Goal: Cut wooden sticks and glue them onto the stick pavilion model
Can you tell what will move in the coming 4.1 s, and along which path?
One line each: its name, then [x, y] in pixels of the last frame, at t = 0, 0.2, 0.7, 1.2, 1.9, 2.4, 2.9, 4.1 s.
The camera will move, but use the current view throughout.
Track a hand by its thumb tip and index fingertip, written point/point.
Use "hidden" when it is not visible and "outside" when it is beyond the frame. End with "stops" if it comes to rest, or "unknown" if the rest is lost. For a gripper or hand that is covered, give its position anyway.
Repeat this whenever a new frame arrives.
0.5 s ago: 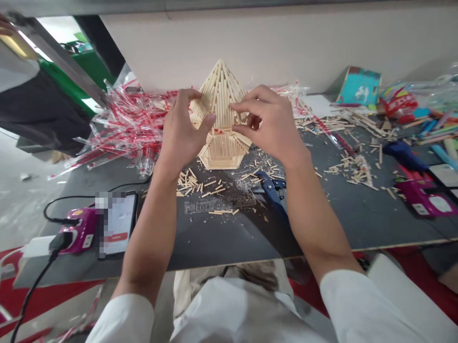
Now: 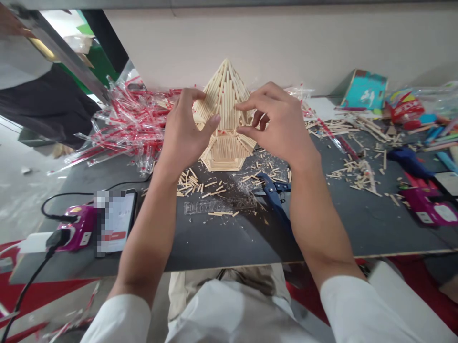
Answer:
short wooden stick: [213, 106] [214, 106] [210, 104] [211, 105] [211, 106] [211, 106] [212, 104] [249, 122]
left hand: [227, 117]/[210, 101] [226, 119]/[211, 100] [216, 116]/[205, 100] [219, 119]/[207, 100] [222, 117]/[209, 99] [224, 117]/[210, 103] [224, 118]/[210, 99] [251, 140]/[250, 111]
right hand: [238, 132]/[235, 112] [239, 131]/[236, 114] [240, 133]/[234, 114] [242, 131]/[237, 108] [261, 131]/[258, 122] [225, 194]/[224, 194] [236, 191]/[232, 195] [248, 131]/[260, 127]

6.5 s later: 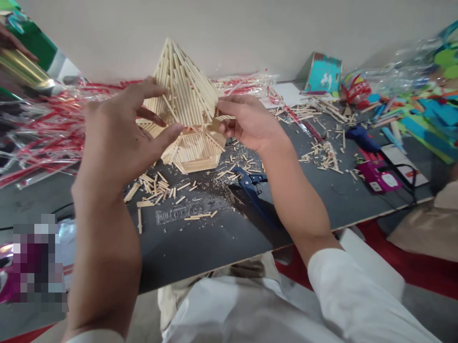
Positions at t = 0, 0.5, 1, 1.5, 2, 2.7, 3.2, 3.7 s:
short wooden stick: [172, 110] [175, 106] [193, 118] [201, 118] [209, 120] [207, 121] [206, 120] [210, 117]
left hand: [183, 130]/[171, 89] [183, 132]/[174, 86] [194, 142]/[192, 101] [203, 141]/[201, 101] [210, 141]/[209, 130] [214, 132]/[211, 145] [211, 134]/[212, 144] [215, 129]/[217, 141]
right hand: [212, 103]/[218, 109] [227, 112]/[236, 111] unknown

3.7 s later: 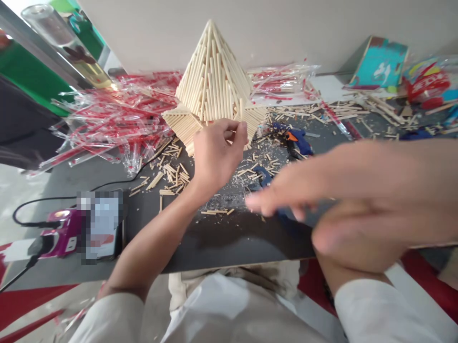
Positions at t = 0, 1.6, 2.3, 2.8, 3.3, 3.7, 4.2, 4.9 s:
left hand: [246, 123]/[245, 137] [244, 117]/[243, 133] [243, 107]/[246, 127] [240, 113]/[244, 128] [237, 107]/[243, 129] stops

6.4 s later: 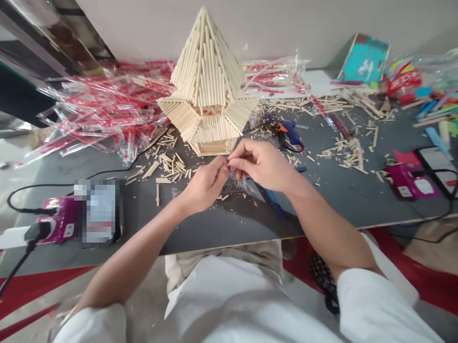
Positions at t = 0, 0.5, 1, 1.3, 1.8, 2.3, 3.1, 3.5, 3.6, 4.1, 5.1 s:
left hand: [228, 165]/[225, 176] [222, 173]/[217, 181] [223, 169]/[218, 180] [215, 165]/[221, 169] [222, 171]/[222, 167] [217, 162]/[220, 165] [222, 170]/[224, 169] [222, 171]/[223, 166] [220, 170]/[222, 166] [218, 169]/[221, 164] [221, 172]/[224, 170]
right hand: [226, 163]/[233, 164] [224, 171]/[228, 171] [224, 173]/[227, 172] [227, 170]/[231, 168] [232, 165]/[235, 164] [225, 176]/[230, 170] [232, 169]/[230, 165] [233, 168]/[231, 165] [233, 169]/[229, 163] [232, 166]/[229, 163] [265, 83]/[256, 87]

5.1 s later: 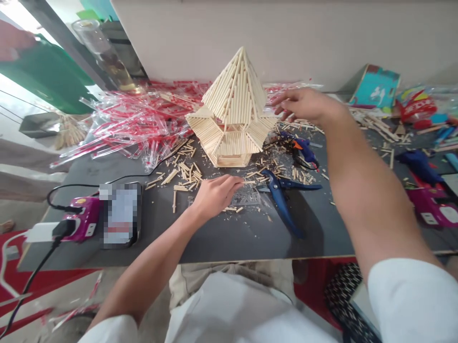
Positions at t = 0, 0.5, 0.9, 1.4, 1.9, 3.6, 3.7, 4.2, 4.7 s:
short wooden stick: [247, 182] [246, 184] [247, 184] [247, 185] [248, 185] [204, 155] [203, 154] [218, 166] [241, 178]
translucent hot glue sticks: hidden hidden hidden hidden [363, 156] [221, 192] [220, 193] [417, 129] [403, 188]
left hand: [239, 185]/[242, 183] [242, 187]/[241, 186] [241, 186]/[240, 185] [241, 187]/[241, 186] [242, 187]/[243, 186] [209, 161]/[210, 161] [208, 161]/[210, 161] [221, 172]/[221, 171] [239, 188]/[238, 184]

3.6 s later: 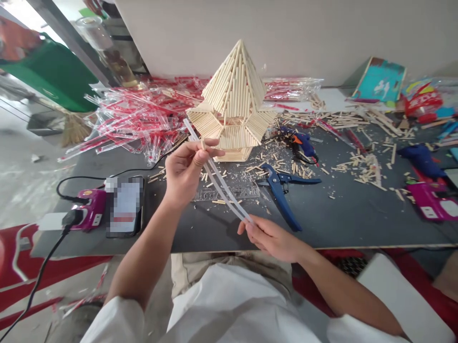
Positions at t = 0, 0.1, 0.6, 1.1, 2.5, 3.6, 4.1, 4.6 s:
short wooden stick: [204, 146] [203, 145] [218, 157] [240, 170] [241, 165] [238, 172] stops
blue cutting pliers: [276, 184] [276, 184] [276, 184] [276, 184] [270, 185] [247, 186] stops
translucent hot glue sticks: [220, 183] [219, 183] [416, 119] [401, 180] stops
left hand: [208, 151]/[210, 152] [208, 151]/[209, 152] [220, 162]/[220, 161] [238, 178]/[237, 176] [228, 170]/[235, 168] [230, 174]/[236, 172] [231, 175]/[235, 174] [227, 176]/[237, 172]
right hand: [247, 224]/[241, 236] [251, 223]/[245, 235] [388, 168]/[377, 172] unknown

